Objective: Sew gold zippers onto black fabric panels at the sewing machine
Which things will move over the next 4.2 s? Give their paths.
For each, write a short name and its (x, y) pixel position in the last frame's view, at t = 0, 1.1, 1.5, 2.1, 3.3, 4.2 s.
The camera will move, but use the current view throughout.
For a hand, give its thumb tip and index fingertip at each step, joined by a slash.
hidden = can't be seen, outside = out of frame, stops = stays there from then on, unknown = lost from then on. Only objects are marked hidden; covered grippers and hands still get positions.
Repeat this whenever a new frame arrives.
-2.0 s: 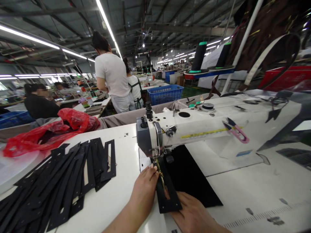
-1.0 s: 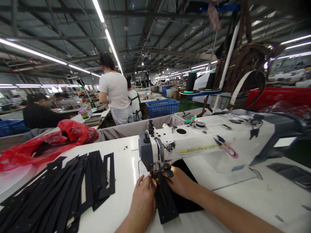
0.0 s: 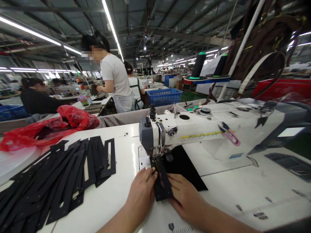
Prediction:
black fabric panel with gold zipper: (175, 172) (173, 164) (172, 159) (172, 158) (174, 154) (175, 153)
left hand: (151, 180)/(160, 173) (154, 172)/(159, 170) (157, 167)/(157, 164) (154, 171)/(158, 170) (152, 165)/(155, 165) (152, 165)/(155, 166)
right hand: (168, 187)/(159, 183) (164, 179)/(158, 180) (163, 172)/(156, 174) (164, 176)/(157, 176) (162, 166)/(157, 168) (161, 164)/(156, 163)

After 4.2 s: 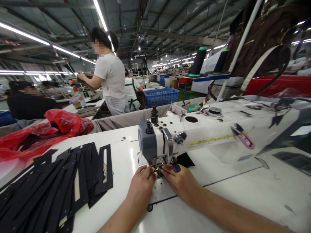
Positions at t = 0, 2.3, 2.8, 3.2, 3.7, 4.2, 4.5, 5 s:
black fabric panel with gold zipper: (180, 161) hidden (198, 193) (196, 199) (195, 188) (193, 184) (194, 181) (196, 189)

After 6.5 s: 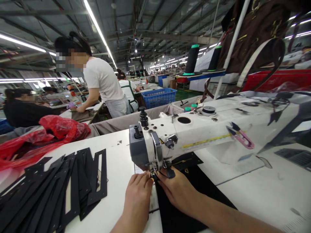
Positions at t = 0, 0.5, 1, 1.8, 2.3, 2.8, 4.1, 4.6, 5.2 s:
black fabric panel with gold zipper: (187, 188) (189, 188) (163, 213) (183, 226) (177, 224) (183, 204) (184, 212) (188, 221) (192, 225)
left hand: (151, 182)/(154, 181) (150, 180)/(154, 180) (149, 199)/(154, 193) (172, 201)/(172, 203) (165, 195)/(170, 197) (149, 213)/(158, 217) (151, 207)/(162, 196) (151, 202)/(156, 190) (154, 201)/(162, 190)
right hand: (161, 180)/(153, 179) (161, 179)/(155, 172) outside (187, 201)/(178, 200) (196, 232)/(179, 222) unknown

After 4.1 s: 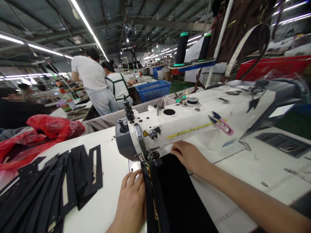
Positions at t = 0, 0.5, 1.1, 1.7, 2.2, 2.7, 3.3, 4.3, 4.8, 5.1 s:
black fabric panel with gold zipper: (173, 194) (175, 201) (178, 204) (177, 198) (170, 192) (171, 192) (173, 193) (171, 190) (170, 189) (175, 189)
left hand: (143, 193)/(153, 182) (143, 189)/(148, 178) (145, 188)/(153, 178) (144, 185)/(152, 175) (144, 192)/(152, 183) (141, 195)/(149, 178) (149, 219)/(159, 206) (152, 210)/(151, 215) (152, 231)/(161, 226) outside/(159, 210)
right hand: (173, 151)/(174, 152) (161, 170)/(155, 164) (160, 173)/(152, 166) (159, 171)/(151, 165) (162, 186)/(154, 183) (157, 199)/(155, 192) outside/(165, 225) (159, 207)/(169, 216) (165, 224)/(160, 223) (167, 232)/(162, 232)

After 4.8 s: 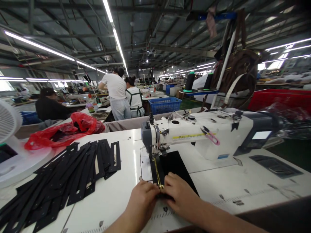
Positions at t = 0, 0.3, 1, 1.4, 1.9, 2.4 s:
black fabric panel with gold zipper: (171, 173) (174, 175) (173, 178) (173, 175) (170, 170) (168, 166)
left hand: (156, 194)/(162, 193) (156, 197)/(162, 185) (158, 189)/(161, 179) (159, 186)/(160, 177) (157, 176)/(156, 169) (155, 169)/(155, 164)
right hand: (164, 195)/(161, 194) (166, 201)/(162, 202) (165, 186)/(159, 173) (164, 183)/(159, 171) (162, 174)/(157, 164) (160, 166)/(154, 158)

